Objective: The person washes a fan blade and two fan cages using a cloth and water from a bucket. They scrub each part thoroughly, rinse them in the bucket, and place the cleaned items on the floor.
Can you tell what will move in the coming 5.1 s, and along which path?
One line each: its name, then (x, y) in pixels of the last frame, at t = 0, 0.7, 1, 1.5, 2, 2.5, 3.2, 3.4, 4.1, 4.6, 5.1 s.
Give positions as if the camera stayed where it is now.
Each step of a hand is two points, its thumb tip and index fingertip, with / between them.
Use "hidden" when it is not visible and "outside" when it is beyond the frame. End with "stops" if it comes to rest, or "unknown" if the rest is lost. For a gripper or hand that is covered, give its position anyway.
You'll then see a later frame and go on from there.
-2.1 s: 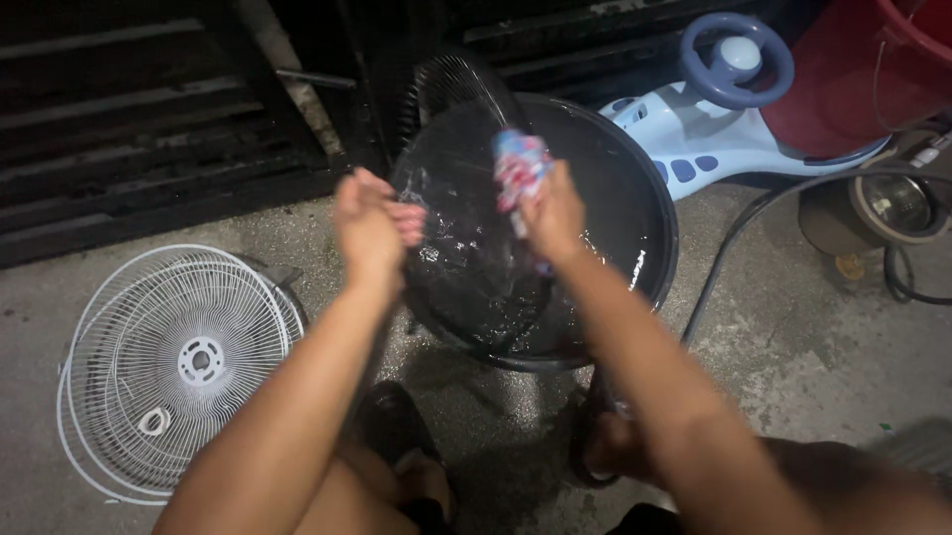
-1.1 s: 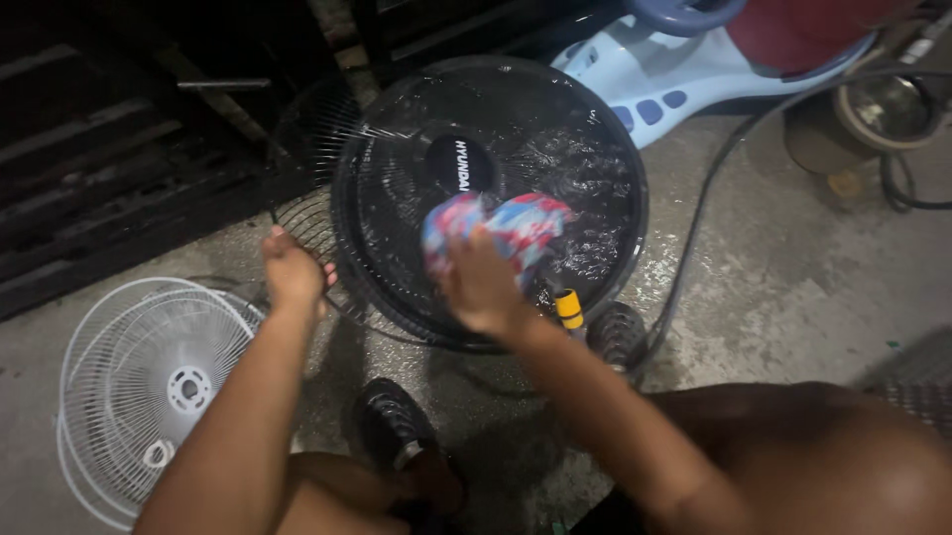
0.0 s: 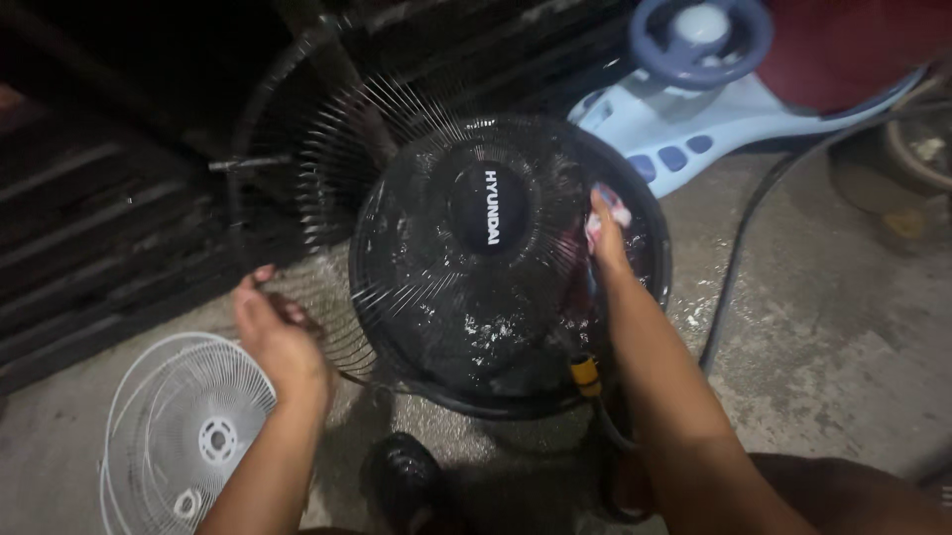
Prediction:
black wire fan cage with Hyundai logo: (439, 208) (401, 261) (405, 284) (379, 230) (425, 247) (438, 249) (445, 244) (441, 244) (454, 270) (428, 244) (460, 255)
red, blue and white cloth: (599, 230) (655, 82) (625, 95) (592, 248) (586, 261) (489, 208) (546, 210) (516, 226) (547, 207) (395, 281) (594, 276)
left hand: (247, 293)/(267, 280) (84, 352)/(185, 307) (172, 386)/(142, 370) (87, 357)/(153, 394) (314, 311)/(339, 332) (356, 273)/(364, 281) (344, 269)/(366, 284) (351, 268)/(374, 285) (386, 292)/(398, 305) (350, 305)/(345, 295) (330, 305)/(349, 310)
right hand: (600, 193)/(594, 197) (661, 64)/(664, 42) (633, 68)/(625, 68) (589, 255)/(609, 246) (583, 256)/(586, 233) (453, 241)/(470, 208) (525, 235)/(530, 217) (490, 258)/(493, 237) (530, 223)/(528, 219) (394, 303)/(376, 261) (580, 291)/(591, 277)

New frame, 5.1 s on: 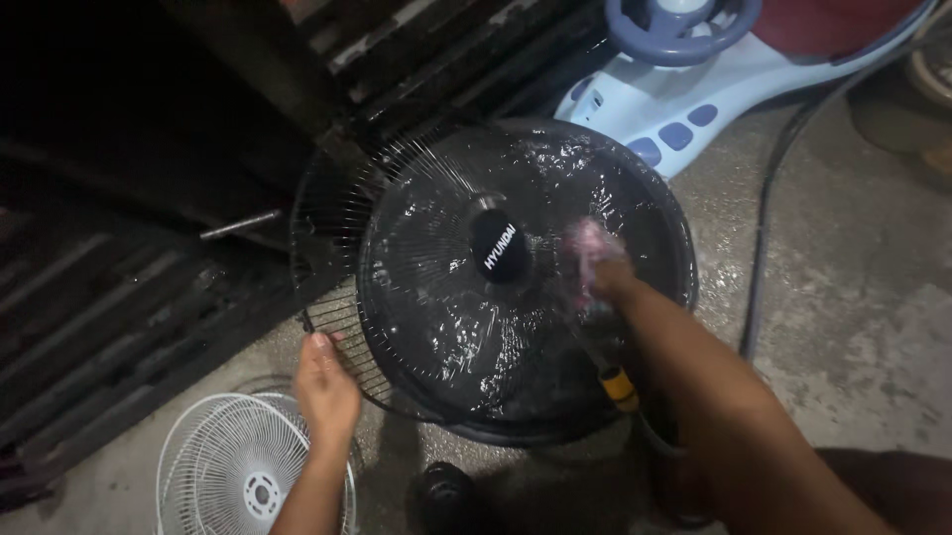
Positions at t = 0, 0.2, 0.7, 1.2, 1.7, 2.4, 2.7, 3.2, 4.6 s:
black wire fan cage with Hyundai logo: (439, 260) (432, 260) (410, 241) (429, 278) (442, 289) (400, 293) (401, 290) (377, 274) (371, 293)
red, blue and white cloth: (589, 253) (592, 237) (492, 201) (496, 232) (512, 266) (572, 239) (543, 226) (363, 339) (474, 244)
left hand: (318, 332)/(339, 333) (291, 303)/(315, 294) (344, 368)/(369, 376) (360, 388)/(389, 394) (355, 185)/(371, 198) (304, 406)/(340, 410) (294, 390)/(322, 380) (277, 381)/(304, 353) (273, 357)/(304, 360)
right hand: (577, 271)/(587, 254) (559, 247)/(564, 236) (468, 234)/(461, 219) (486, 249)/(483, 241) (501, 239)/(504, 246) (566, 264)/(573, 233) (531, 238)/(528, 215) (364, 422)/(352, 396) (446, 279)/(465, 282)

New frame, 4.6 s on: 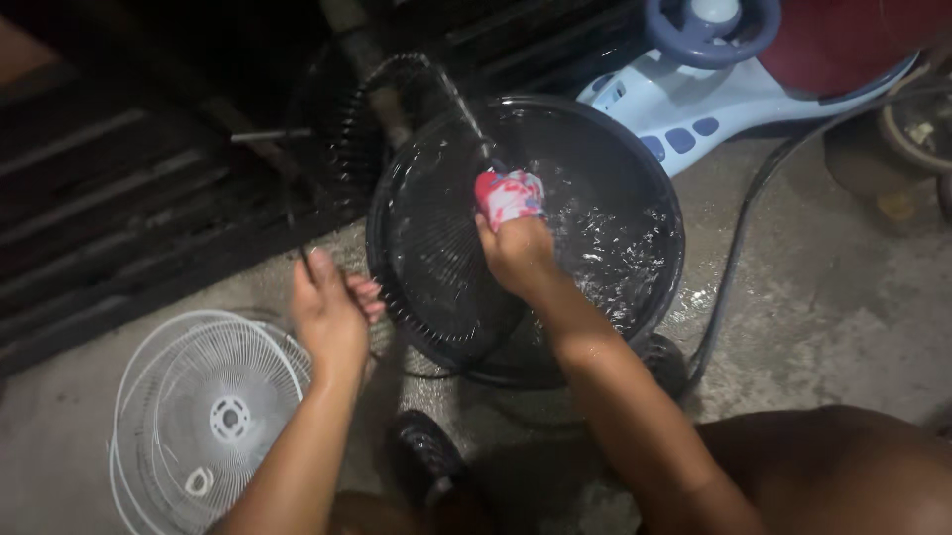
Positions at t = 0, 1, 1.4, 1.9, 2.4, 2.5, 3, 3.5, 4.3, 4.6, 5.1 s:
black wire fan cage with Hyundai logo: (416, 215) (407, 219) (410, 210) (439, 203) (415, 219) (412, 218) (411, 217) (436, 227) (434, 228) (464, 254) (442, 281)
red, blue and white cloth: (509, 198) (489, 182) (515, 134) (604, 226) (475, 96) (446, 95) (442, 104) (561, 204) (578, 218) (621, 219) (625, 173)
left hand: (317, 255)/(341, 269) (309, 256)/(334, 270) (303, 259)/(329, 274) (301, 263)/(326, 263) (323, 258)/(332, 278) (321, 260)/(328, 279) (316, 259)/(326, 278) (303, 127)/(302, 131) (263, 249)/(305, 232) (394, 379)/(382, 358) (310, 313)/(301, 329)
right hand: (477, 226)/(493, 235) (464, 199)/(473, 181) (507, 167)/(505, 157) (580, 227)/(589, 213) (448, 119)/(451, 110) (401, 139)/(408, 124) (454, 113)/(433, 95) (537, 213)/(545, 217) (579, 202)/(580, 207) (597, 264)/(599, 252) (625, 181)/(629, 165)

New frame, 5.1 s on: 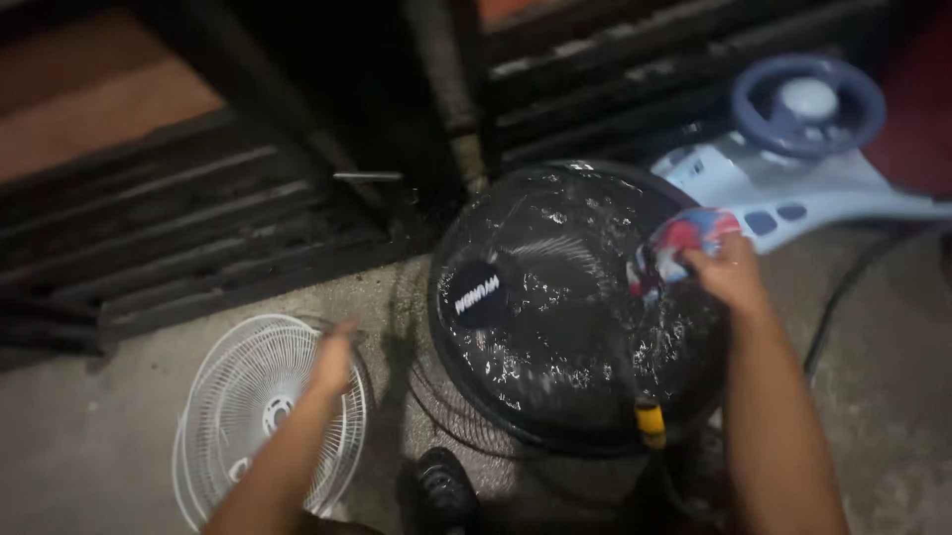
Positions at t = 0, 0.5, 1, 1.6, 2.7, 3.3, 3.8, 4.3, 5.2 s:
black wire fan cage with Hyundai logo: (483, 320) (474, 327) (468, 338) (507, 343) (518, 301) (526, 392) (680, 458) (634, 438) (579, 333)
red, blue and white cloth: (683, 245) (642, 192) (674, 145) (557, 211) (522, 308) (702, 297) (766, 339) (800, 379) (695, 319)
left hand: (358, 327)/(346, 340) (381, 345)/(370, 369) (361, 418)/(395, 426) (523, 429)/(531, 415) (508, 397)/(520, 379) (455, 450)/(477, 404) (514, 470)/(536, 432) (535, 392)/(530, 388) (495, 377)/(447, 345)
right hand: (682, 254)/(688, 239) (637, 207)/(649, 183) (678, 172)/(705, 130) (556, 233)/(553, 189) (557, 317)/(531, 295) (711, 294)/(711, 285) (794, 342)/(795, 316) (816, 382)/(820, 350) (710, 327)/(704, 316)

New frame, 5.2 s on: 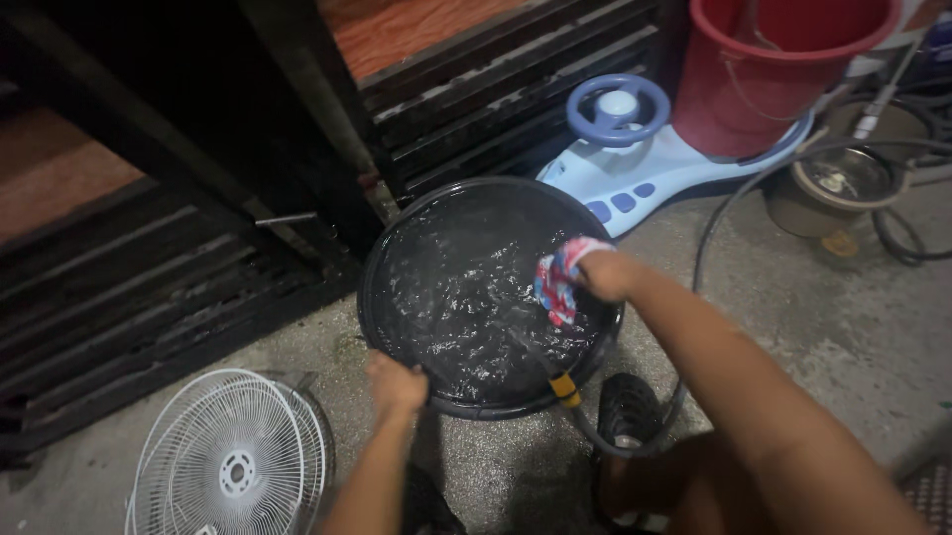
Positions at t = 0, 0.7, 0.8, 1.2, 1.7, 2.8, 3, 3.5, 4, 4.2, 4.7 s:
black wire fan cage with Hyundai logo: (483, 312) (459, 289) (452, 280) (372, 267) (369, 305) (360, 311) (358, 313) (380, 327) (392, 339) (395, 333) (384, 332)
red, blue and white cloth: (565, 276) (540, 300) (527, 305) (525, 266) (516, 257) (398, 294) (401, 298) (435, 379) (444, 307) (501, 237) (550, 254)
left hand: (418, 367)/(371, 349) (382, 326)/(368, 311) (376, 308)/(365, 298) (269, 318)/(252, 311) (252, 356)/(254, 333) (271, 345)/(267, 322) (271, 344)/(261, 317) (306, 345)/(270, 349) (294, 379)/(258, 363) (276, 374)/(264, 368) (252, 367)/(230, 359)
right hand: (576, 279)/(572, 273) (510, 327)/(518, 323) (503, 326)/(510, 321) (535, 280)/(537, 267) (514, 260)/(511, 254) (402, 324)/(399, 313) (402, 335)/(402, 322) (435, 412)/(428, 406) (467, 290)/(469, 266) (530, 228)/(554, 197) (569, 271)/(570, 245)

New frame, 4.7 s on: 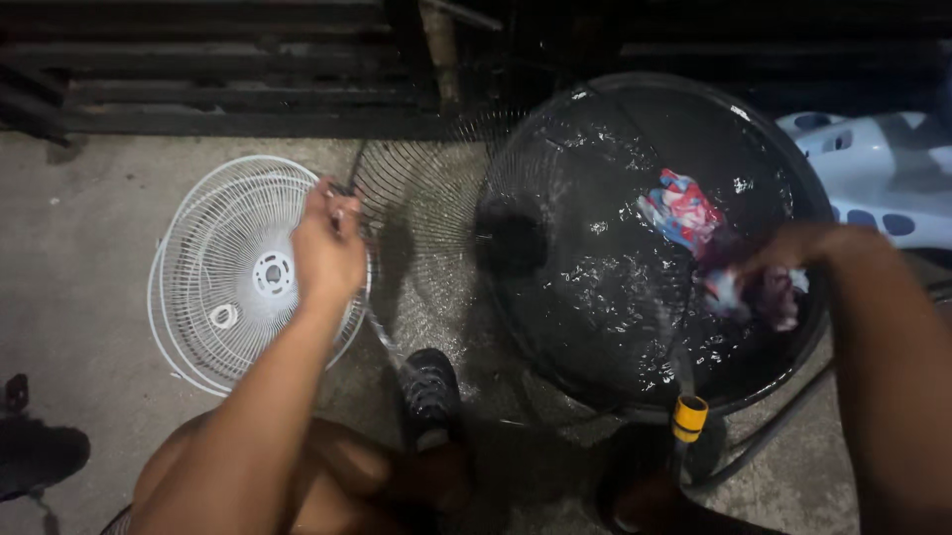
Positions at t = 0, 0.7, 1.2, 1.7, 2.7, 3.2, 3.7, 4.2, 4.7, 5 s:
black wire fan cage with Hyundai logo: (513, 245) (536, 243) (499, 262) (483, 260) (446, 261) (454, 255) (439, 267) (418, 239) (409, 209) (404, 227)
red, blue and white cloth: (717, 250) (689, 266) (659, 211) (460, 291) (476, 229) (486, 307) (547, 268) (584, 301) (628, 240) (560, 232)
left hand: (351, 202)/(328, 177) (415, 256)/(409, 241) (385, 228)/(380, 217) (386, 241)/(372, 197) (360, 245)/(348, 188) (355, 240)/(340, 182) (350, 265)/(308, 190) (327, 299)/(266, 217) (323, 282)/(247, 210) (313, 296)/(245, 223)
right hand: (733, 285)/(744, 252) (736, 273)/(759, 251) (655, 215)/(648, 217) (453, 307)/(454, 280) (482, 241)/(489, 230) (499, 322)/(504, 294) (540, 270)/(541, 259) (610, 322)/(598, 305) (650, 237)/(657, 217) (576, 209)/(592, 185)

